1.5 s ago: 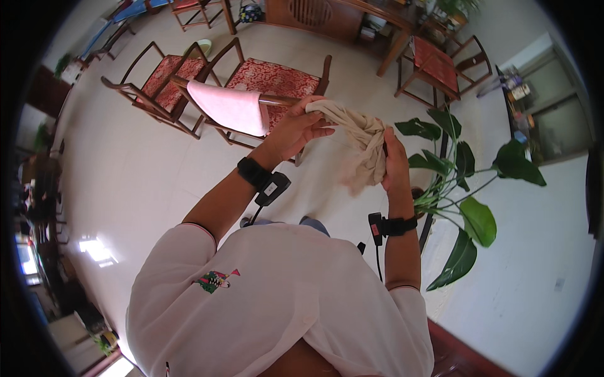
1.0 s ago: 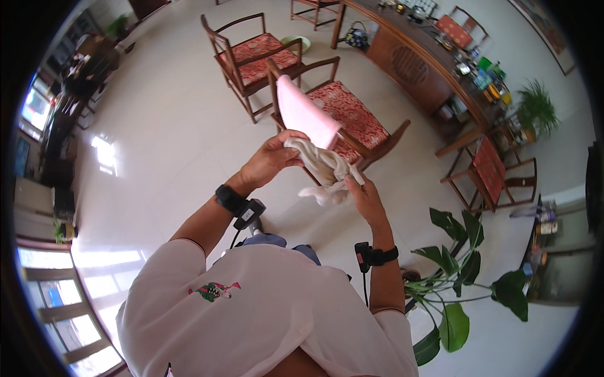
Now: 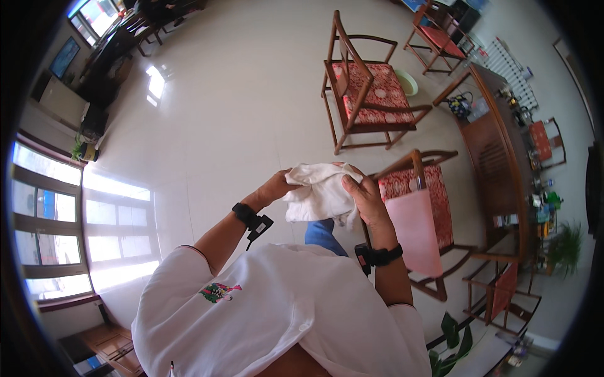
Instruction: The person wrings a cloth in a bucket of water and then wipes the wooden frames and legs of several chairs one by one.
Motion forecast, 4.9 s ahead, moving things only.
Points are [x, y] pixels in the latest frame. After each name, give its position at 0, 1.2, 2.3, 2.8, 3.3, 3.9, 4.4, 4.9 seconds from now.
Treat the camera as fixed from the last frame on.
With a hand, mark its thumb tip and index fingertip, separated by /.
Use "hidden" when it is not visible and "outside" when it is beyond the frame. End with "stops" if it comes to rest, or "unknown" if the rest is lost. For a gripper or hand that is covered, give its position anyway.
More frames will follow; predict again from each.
off-white cleaning cloth: [321, 192] [294, 22] outside [384, 22] [406, 44] [403, 82] [396, 92] [403, 88]
left hand: [302, 186]/[310, 171] [282, 26]/[289, 20] outside [381, 16]/[391, 22] [406, 38]/[409, 42] [403, 76]/[408, 82] [398, 89]/[399, 91] [405, 90]/[403, 92]
right hand: [341, 177]/[332, 166] [297, 20]/[296, 20] outside [384, 24]/[391, 29] [404, 47]/[404, 51] [396, 81]/[396, 85] [394, 91]/[395, 95] [403, 83]/[401, 85]

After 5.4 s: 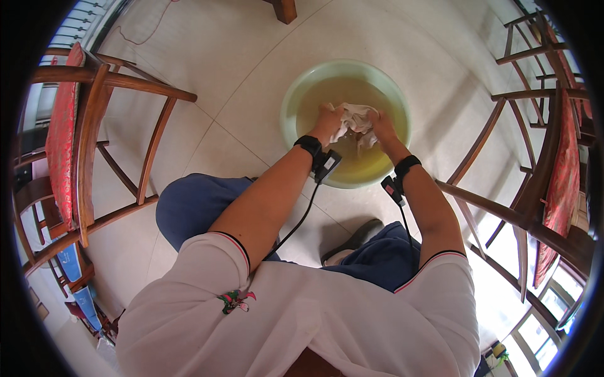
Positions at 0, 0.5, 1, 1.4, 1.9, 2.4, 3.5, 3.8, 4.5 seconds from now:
off-white cleaning cloth: [355, 121] [345, 131] [344, 133] [344, 139] [344, 135] [346, 137] [353, 138] [350, 135] [347, 137]
left hand: [340, 108]/[345, 114] [344, 109]/[348, 109] [335, 104]/[341, 109] [337, 127]/[338, 120] [338, 103]/[353, 110] [340, 116]/[342, 116] [350, 115]/[360, 117] [341, 116]/[341, 112] [345, 109]/[358, 123]
right hand: [367, 113]/[368, 114] [341, 126]/[343, 119] [341, 121]/[340, 122] [353, 141]/[358, 133] [339, 126]/[337, 126] [346, 118]/[344, 124] [349, 117]/[345, 121] [357, 119]/[352, 123] [337, 133]/[338, 132]

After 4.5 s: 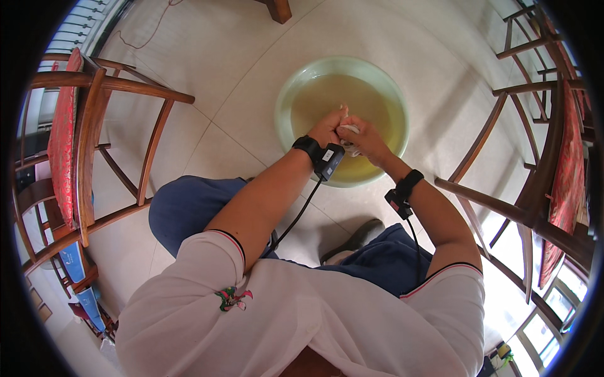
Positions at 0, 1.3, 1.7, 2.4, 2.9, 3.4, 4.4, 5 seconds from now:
off-white cleaning cloth: [349, 135] [352, 131] [355, 136] [358, 111] [357, 111] [373, 112] [353, 123] [358, 128]
left hand: [347, 106]/[361, 121] [345, 104]/[357, 112] [346, 101]/[355, 108] [358, 133]/[356, 109] [356, 91]/[363, 89] [348, 117]/[372, 92] [338, 135]/[343, 128] [360, 121]/[384, 113]
right hand: [339, 131]/[340, 130] [347, 115]/[343, 117] [351, 111]/[345, 119] [368, 116]/[363, 109] [364, 106]/[355, 103] [366, 117]/[370, 117] [350, 135]/[355, 118] [357, 134]/[364, 131]

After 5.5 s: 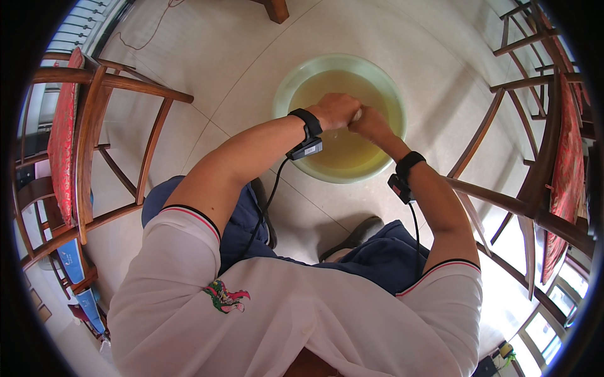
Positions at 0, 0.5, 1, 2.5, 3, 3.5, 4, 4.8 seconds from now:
off-white cleaning cloth: [357, 115] [353, 109] [357, 117] [377, 73] [390, 25] [423, 35] [416, 8] hidden
left hand: [349, 119]/[351, 115] [350, 119]/[356, 102] [360, 110]/[374, 99] [412, 57]/[419, 63] outside outside outside unknown
right hand: [350, 126]/[352, 115] [354, 115]/[357, 101] [355, 120]/[357, 116] [358, 87]/[367, 96] [348, 61]/[360, 77] [370, 31]/[374, 66] [378, 32]/[416, 41] unknown

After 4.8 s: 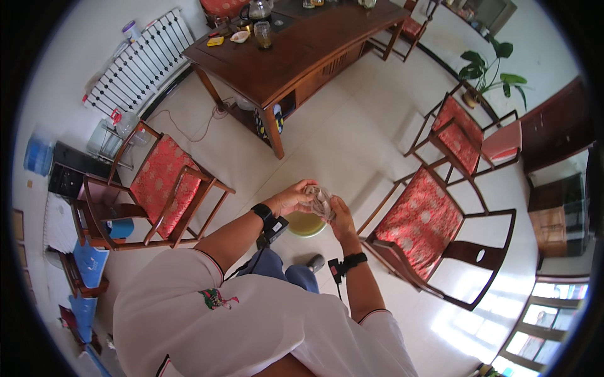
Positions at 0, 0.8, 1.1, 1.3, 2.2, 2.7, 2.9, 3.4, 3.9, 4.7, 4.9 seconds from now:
off-white cleaning cloth: [318, 202] [321, 202] [320, 197] [343, 184] [435, 94] [446, 66] [439, 65] [448, 55] [445, 30] [441, 22] [441, 22]
left hand: [317, 194]/[318, 185] [326, 182]/[327, 181] [329, 178]/[330, 174] [349, 168]/[352, 165] [428, 84]/[426, 86] [446, 56]/[448, 61] [438, 56]/[438, 59] [449, 45]/[449, 47] [446, 25]/[447, 29] [440, 20]/[440, 21] [440, 19]/[440, 22]
right hand: [333, 200]/[326, 197] [338, 197]/[336, 196] [341, 192]/[345, 181] [334, 186]/[349, 164] [458, 95]/[459, 95] [451, 61]/[440, 61] [441, 58]/[435, 60] [449, 59]/[447, 57] [449, 27]/[440, 31] [444, 18]/[440, 20] [440, 18]/[438, 21]

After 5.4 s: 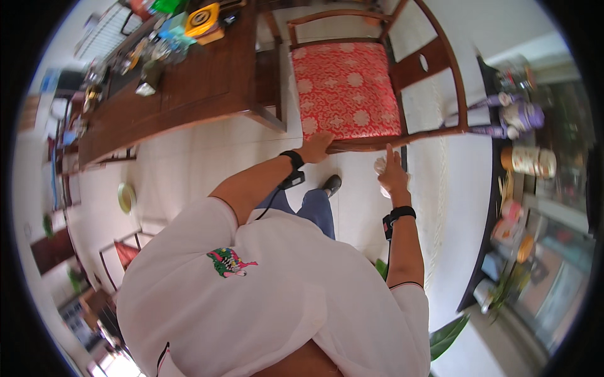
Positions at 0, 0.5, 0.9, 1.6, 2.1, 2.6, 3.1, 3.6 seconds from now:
off-white cleaning cloth: [381, 172] [394, 165] [393, 171] [389, 186] [395, 182] [386, 180] [383, 190] [340, 191]
left hand: [327, 157]/[333, 135] [331, 157]/[332, 141] [329, 162]/[334, 150] [333, 171]/[333, 164] [333, 172]/[335, 160] [329, 186]/[336, 166] [320, 180]/[325, 164] [319, 174]/[322, 160]
right hand: [384, 174]/[389, 145] [387, 152]/[388, 141] [387, 159]/[388, 151] [383, 173]/[384, 163] [387, 171]/[387, 159] [386, 175]/[384, 164] [370, 179]/[377, 166] [344, 184]/[359, 173]

